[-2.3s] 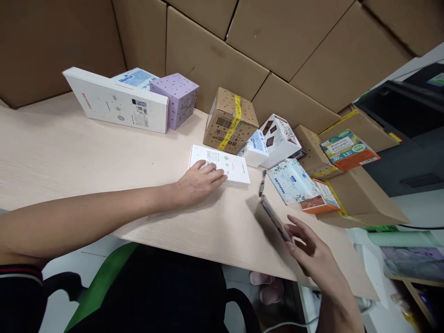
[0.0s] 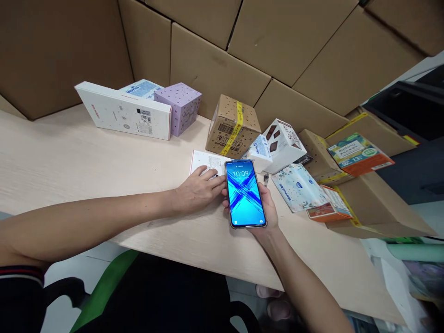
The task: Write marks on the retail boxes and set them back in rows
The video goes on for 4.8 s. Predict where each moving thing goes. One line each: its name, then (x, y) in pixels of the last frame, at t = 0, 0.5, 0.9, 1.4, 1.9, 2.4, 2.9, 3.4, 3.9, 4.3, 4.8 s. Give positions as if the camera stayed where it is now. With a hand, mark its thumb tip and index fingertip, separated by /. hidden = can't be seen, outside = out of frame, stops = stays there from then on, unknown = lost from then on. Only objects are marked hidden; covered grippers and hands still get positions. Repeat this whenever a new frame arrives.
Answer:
smartphone in clear case: (245, 193) (264, 226) (267, 231) stops
flat white retail box: (219, 166) (219, 166) (226, 179) (230, 179) (304, 135) stops
white power bank box: (128, 112) (128, 112) (128, 112) (128, 112) (128, 112) (132, 120) (208, 176) (213, 180) (232, 165) (234, 164) (235, 162)
left hand: (219, 190)/(225, 185) (215, 185)/(220, 182) (221, 180)/(214, 173) (207, 158)/(204, 154) (189, 136)/(190, 128) (168, 130)/(163, 119) (226, 198)/(224, 189) (199, 158)/(179, 167) (206, 158)/(204, 138) (207, 160)/(206, 135) (201, 150)/(210, 147)
right hand: (255, 180)/(230, 181) (268, 240)/(264, 211) (256, 221)/(258, 191) (243, 205)/(248, 174) (303, 148)/(329, 141) (279, 177)/(279, 175) (260, 189)/(262, 188) (244, 192)/(245, 205) (250, 190)/(249, 181) stops

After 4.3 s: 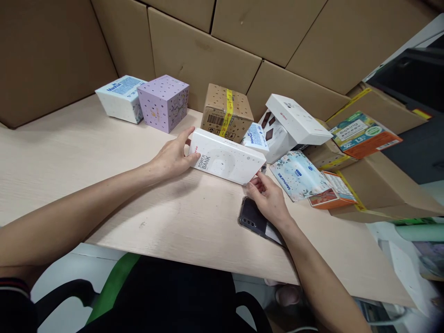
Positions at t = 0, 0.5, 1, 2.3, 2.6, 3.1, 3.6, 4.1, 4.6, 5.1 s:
white power bank box: (226, 157) (227, 155) (216, 166) (208, 172) (208, 173) (204, 172) (201, 171) (201, 171) (201, 168) (197, 154)
black pen: (264, 170) (263, 173) (263, 176) (287, 172) (304, 177) (266, 163) (259, 161) (259, 161) (271, 178) (266, 181)
left hand: (198, 156)/(195, 129) (189, 145)/(200, 141) (190, 157)/(197, 144) (185, 166)/(194, 147) (193, 159)/(194, 147) (211, 188)/(224, 186) (212, 188)/(224, 186) (210, 188)/(225, 186) (208, 184)/(224, 182) (202, 171)/(216, 163)
right hand: (248, 183)/(247, 175) (249, 184)/(248, 175) (260, 181)/(258, 176) (270, 177)/(277, 181) (272, 175)/(278, 173) (241, 160)/(246, 164) (238, 163)/(242, 166) (238, 162)/(243, 165) (269, 187)/(274, 191) (269, 185)/(276, 187)

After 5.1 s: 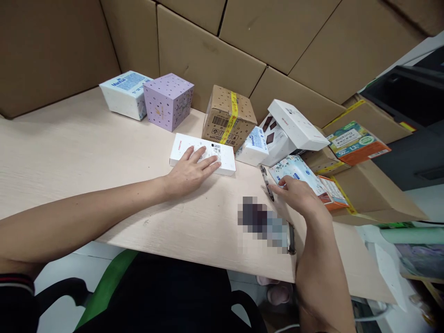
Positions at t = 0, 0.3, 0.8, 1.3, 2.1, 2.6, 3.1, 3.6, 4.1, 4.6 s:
smartphone in clear case: (268, 225) (265, 222) (265, 208) (229, 170) (229, 174) (229, 173) (246, 183) (239, 222) (243, 225) (243, 225)
white power bank box: (203, 154) (202, 153) (199, 153) (199, 153) (199, 153) (199, 153) (199, 153) (204, 156) (223, 191) (299, 107)
left hand: (205, 171)/(218, 164) (211, 173)/(216, 171) (212, 188)/(206, 190) (212, 187)/(204, 189) (212, 189)/(201, 192) (212, 189)/(203, 192) (205, 173)/(199, 173) (192, 171)/(198, 141) (192, 193)/(215, 167) (178, 108)/(181, 110)
right hand: (269, 187)/(275, 189) (265, 238)/(262, 204) (272, 210)/(254, 190) (240, 161)/(215, 162) (238, 164)/(217, 166) (238, 163)/(214, 166) (254, 172)/(234, 176) (239, 237)/(235, 209) (248, 206)/(249, 181) (298, 139)/(299, 145)

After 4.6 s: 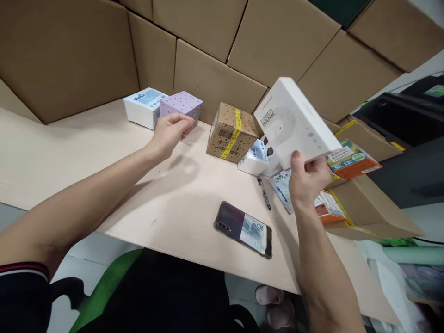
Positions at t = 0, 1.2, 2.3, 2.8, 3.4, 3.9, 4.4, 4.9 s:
white power bank box: (295, 126) (273, 143) stops
black pen: (264, 193) (264, 193) (264, 193) hidden hidden (262, 184) (293, 182) (295, 167)
purple dotted box: (182, 109) (170, 129) (223, 163) (224, 166) (221, 166) (221, 166) (223, 169) (224, 169)
left hand: (191, 121)/(193, 123) (152, 123)/(158, 107) (208, 148)/(209, 150) (206, 137)/(206, 153) (207, 152)/(189, 170) (205, 136)/(211, 131) (208, 176)/(218, 148) (210, 179)/(220, 150)
right hand: (295, 152)/(297, 158) (275, 167)/(289, 158) (237, 190)/(241, 169) (245, 183)/(243, 170) (244, 185)/(246, 167) (262, 191)/(258, 183) (281, 180)/(288, 175) (274, 162)/(275, 162)

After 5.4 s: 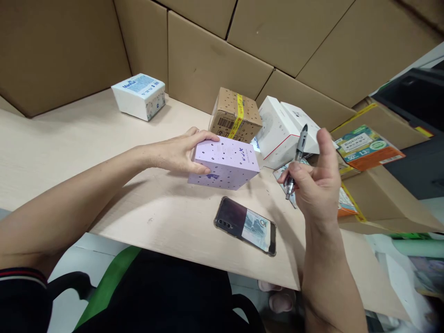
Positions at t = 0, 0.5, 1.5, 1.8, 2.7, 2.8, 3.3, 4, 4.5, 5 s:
smartphone in clear case: (246, 225) (246, 225) (246, 225) (246, 225) (246, 225) (246, 225) (243, 225) (256, 194) (242, 178) (244, 180)
black pen: (296, 162) (329, 171) (293, 160) (294, 161) (269, 191) stops
purple dotted box: (223, 163) (223, 163) (222, 163) (222, 162) (217, 147) (217, 145) (217, 144) (211, 143) stops
left hand: (207, 174)/(218, 141) (207, 174)/(218, 141) (207, 174)/(218, 141) (206, 173)/(218, 141) (204, 155)/(206, 125) (203, 152)/(205, 123) (202, 149)/(206, 126) (211, 193)/(219, 190) (234, 225)/(231, 188) (229, 231)/(227, 192)
right hand: (292, 161)/(308, 135) (323, 152)/(293, 153) (270, 153)/(263, 163) (271, 153)/(263, 163) (265, 198)/(274, 198) (265, 198)/(275, 196) (243, 242)/(234, 206) (274, 198)/(243, 185) (255, 165)/(225, 171) (259, 167)/(219, 172)

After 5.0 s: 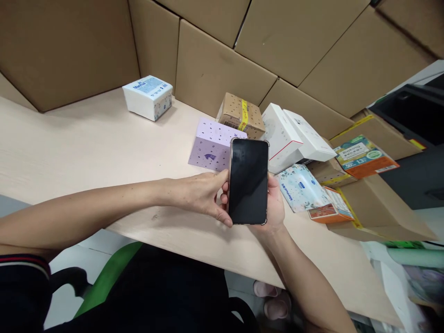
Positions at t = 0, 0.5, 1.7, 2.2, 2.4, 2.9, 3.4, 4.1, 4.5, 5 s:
smartphone in clear case: (248, 181) (248, 179) (233, 223) (232, 221) (232, 221) (232, 221) (236, 231) stops
purple dotted box: (216, 145) (216, 145) (219, 148) (170, 126) (184, 116) (204, 115) stops
blue and white tissue pack: (148, 97) (148, 97) (148, 97) (148, 97) (148, 97) (153, 97) (133, 47) (235, 169) stops
left hand: (232, 230)/(231, 192) (233, 228)/(228, 191) (205, 156)/(213, 122) (157, 120)/(160, 101) (188, 127)/(176, 101) (168, 105)/(137, 74) (125, 38)/(125, 35) (218, 142)/(217, 150) (211, 178)/(224, 152) (216, 156)/(215, 159)
right hand: (262, 170)/(224, 172) (262, 168)/(226, 169) (231, 234)/(229, 208) (230, 236)/(229, 208) (230, 235)/(230, 208) (230, 235)/(231, 206) (237, 253)/(236, 214) (240, 186)/(243, 174) (242, 187)/(241, 183) (247, 186)/(244, 176)

